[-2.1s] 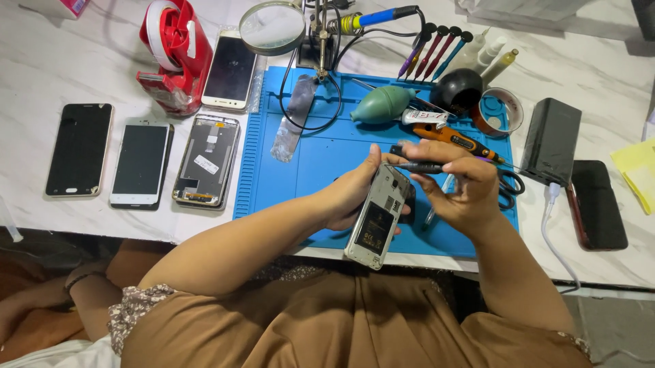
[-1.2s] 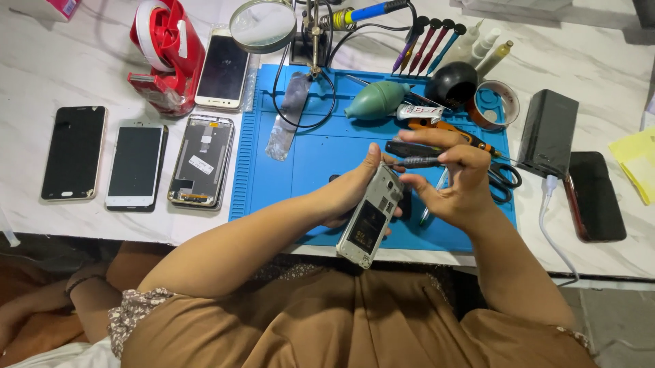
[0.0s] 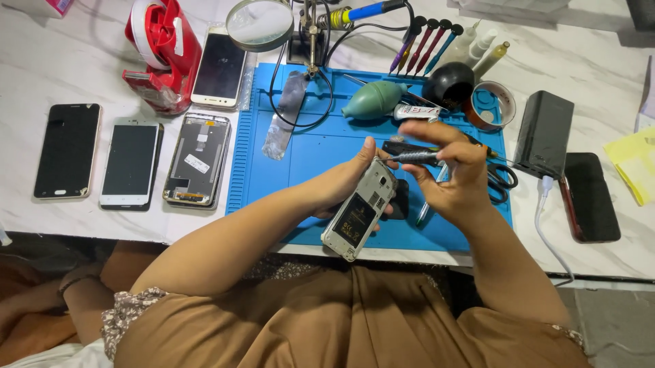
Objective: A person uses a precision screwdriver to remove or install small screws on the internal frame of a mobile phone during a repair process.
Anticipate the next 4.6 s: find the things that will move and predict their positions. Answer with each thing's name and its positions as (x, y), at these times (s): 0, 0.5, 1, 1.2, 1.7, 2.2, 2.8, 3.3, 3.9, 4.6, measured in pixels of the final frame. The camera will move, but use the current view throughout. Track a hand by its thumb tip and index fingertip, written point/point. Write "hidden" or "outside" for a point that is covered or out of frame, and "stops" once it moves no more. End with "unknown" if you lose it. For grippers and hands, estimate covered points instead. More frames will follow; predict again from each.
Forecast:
white phone with exposed battery: (359, 211) (361, 216) (332, 141) (315, 123) (321, 127) (342, 147) (364, 186) stops
silver precision screwdriver: (425, 156) (424, 163) (433, 152) (400, 167) (390, 171) (424, 155) (411, 160) (403, 161) (404, 163) (392, 193)
left hand: (374, 134)/(402, 171) (376, 143)/(399, 183) (297, 79)/(342, 89) (271, 68)/(315, 75) (283, 71)/(323, 79) (315, 88)/(364, 107) (341, 119)/(384, 138) (342, 125)/(393, 143) (342, 124)/(392, 142) (343, 126)/(386, 141)
right hand: (395, 165)/(435, 154) (398, 171)/(442, 161) (407, 162)/(464, 123) (382, 185)/(398, 141) (380, 187)/(385, 147) (403, 166)/(442, 129) (393, 171)/(435, 143) (384, 172)/(430, 132) (386, 173)/(430, 136) (375, 197)/(411, 190)

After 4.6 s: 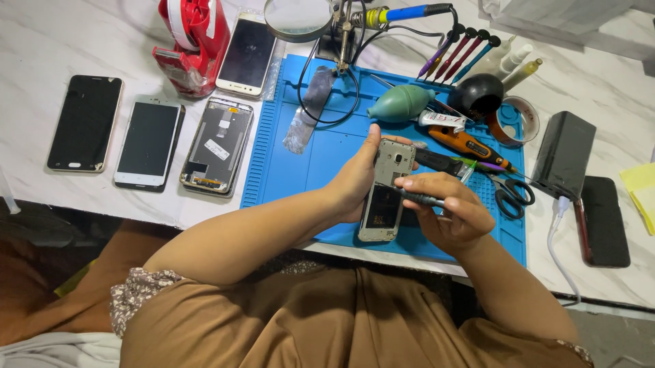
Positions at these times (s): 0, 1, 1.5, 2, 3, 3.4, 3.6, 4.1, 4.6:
silver precision screwdriver: (425, 199) (418, 204) (421, 191) (420, 200) (412, 206) (420, 198) (417, 214) (422, 199) (422, 212)
left hand: (371, 127)/(411, 146) (375, 129)/(410, 144) (379, 133)/(413, 152) (384, 135)/(415, 157) (384, 134)/(414, 155) (381, 128)/(413, 148) (376, 127)/(409, 145) (382, 132)/(415, 150) (375, 129)/(407, 144)
right hand: (404, 202)/(448, 198) (401, 207)/(433, 213) (402, 206)/(450, 186) (401, 207)/(441, 208) (394, 212)/(427, 221) (400, 216)/(442, 210) (396, 212)/(414, 229) (399, 217)/(444, 209) (392, 208)/(412, 225)

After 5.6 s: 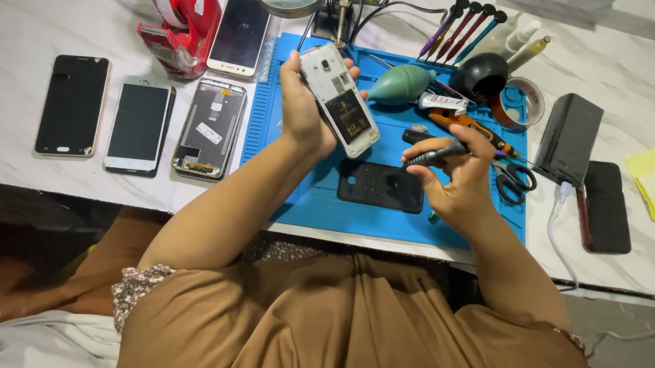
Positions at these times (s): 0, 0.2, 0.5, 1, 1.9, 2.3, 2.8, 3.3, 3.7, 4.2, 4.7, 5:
white phone with exposed battery: (339, 100) (322, 81) (323, 82) (333, 89) (372, 126) (372, 126) (369, 124) stops
silver precision screwdriver: (433, 155) (415, 160) (391, 174) (395, 170) (457, 141) (460, 140) (456, 152) (459, 158) (454, 160) (434, 168) (423, 168) (429, 167)
left hand: (293, 54)/(340, 52) (266, 52)/(316, 46) (263, 51)/(336, 51) (276, 53)/(346, 51) (333, 67)/(407, 105) (332, 68)/(406, 107) (329, 70)/(402, 103) (326, 69)/(400, 101) (327, 70)/(400, 103) (329, 73)/(388, 89) stops
right hand: (410, 167)/(451, 134) (398, 175)/(419, 138) (379, 187)/(392, 157) (382, 184)/(399, 151) (440, 148)/(482, 112) (444, 146)/(485, 109) (433, 160)/(483, 127) (439, 164)/(497, 141) (432, 166)/(484, 139) (410, 178)/(450, 157) (403, 178)/(430, 165) (403, 174)/(440, 164)

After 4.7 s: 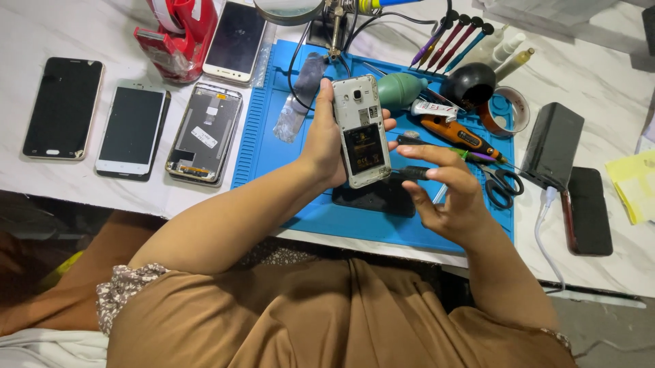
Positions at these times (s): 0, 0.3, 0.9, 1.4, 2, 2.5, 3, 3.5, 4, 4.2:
white phone with exposed battery: (360, 131) (361, 130) (361, 131) (360, 130) (359, 130) (355, 123) (360, 128) (359, 128) (346, 112) (347, 115)
silver precision screwdriver: (418, 173) (423, 172) (426, 164) (421, 169) (420, 169) (415, 170) (417, 166) (421, 166) (429, 164) (417, 175)
left hand: (324, 80)/(379, 96) (324, 79)/(379, 96) (326, 79)/(377, 96) (324, 79)/(376, 96) (324, 79)/(376, 95) (317, 74)/(374, 84) (325, 79)/(382, 94) (324, 76)/(381, 95) (304, 63)/(363, 78) (305, 66)/(366, 79)
right hand: (399, 182)/(425, 170) (399, 178)/(434, 169) (402, 173)/(446, 155) (400, 181)/(442, 169) (399, 179)/(441, 165) (404, 175)/(426, 174) (398, 180)/(432, 162) (399, 178)/(438, 164) (413, 177)/(437, 141) (405, 188)/(419, 154)

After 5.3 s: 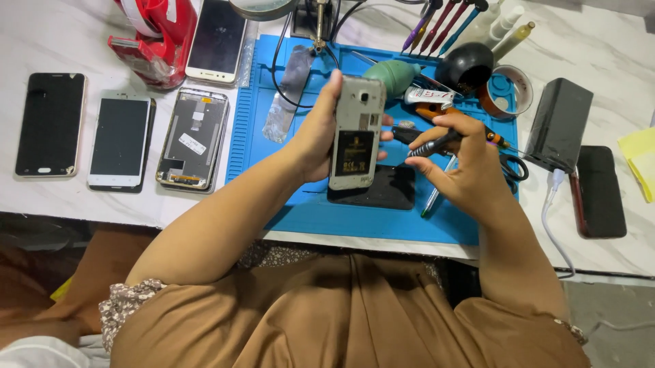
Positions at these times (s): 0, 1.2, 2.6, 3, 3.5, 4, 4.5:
white phone with exposed battery: (356, 133) (372, 166) (374, 166) (374, 165) (373, 165) (361, 138) (359, 135)
silver precision screwdriver: (432, 147) (466, 130) (470, 117) (471, 118) (472, 118) (405, 198) (396, 203)
left hand: (335, 72)/(390, 97) (380, 97)/(418, 144) (376, 98)/(422, 144) (374, 95)/(419, 142) (371, 92)/(419, 139) (325, 80)/(385, 98) (318, 80)/(379, 93)
right hand: (411, 160)/(440, 123) (438, 140)/(483, 100) (453, 128)/(491, 82) (452, 128)/(493, 80) (454, 128)/(498, 82) (386, 205)/(449, 197) (374, 210)/(413, 205)

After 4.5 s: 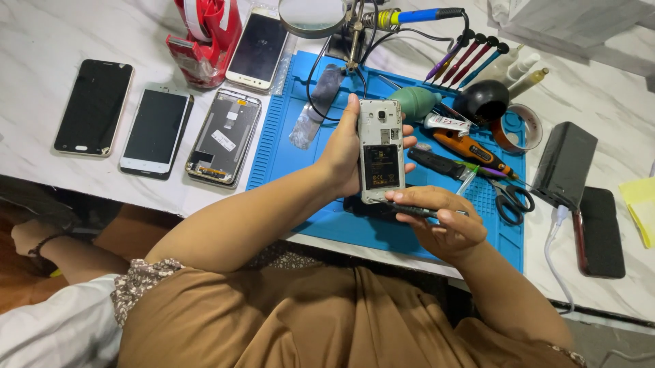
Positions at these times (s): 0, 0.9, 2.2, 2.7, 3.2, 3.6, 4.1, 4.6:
white phone with exposed battery: (382, 150) (379, 148) (369, 140) (389, 144) (404, 174) (405, 179) (404, 168) (405, 169)
silver precision screwdriver: (420, 211) (417, 211) (418, 208) (476, 166) (482, 149) (482, 151) (465, 179) (465, 178)
left hand: (352, 96)/(404, 115) (347, 96)/(398, 112) (336, 95)/(366, 103) (384, 118)/(389, 106) (421, 154)/(419, 161) (422, 176)/(416, 177) (410, 150)/(414, 157) (409, 150)/(417, 157)
right hand: (396, 217)/(439, 212) (396, 216)/(423, 216) (399, 207)/(418, 215) (453, 169)/(522, 151) (461, 151)/(526, 122) (458, 154)/(522, 125) (437, 179)/(499, 177) (437, 177)/(490, 178)

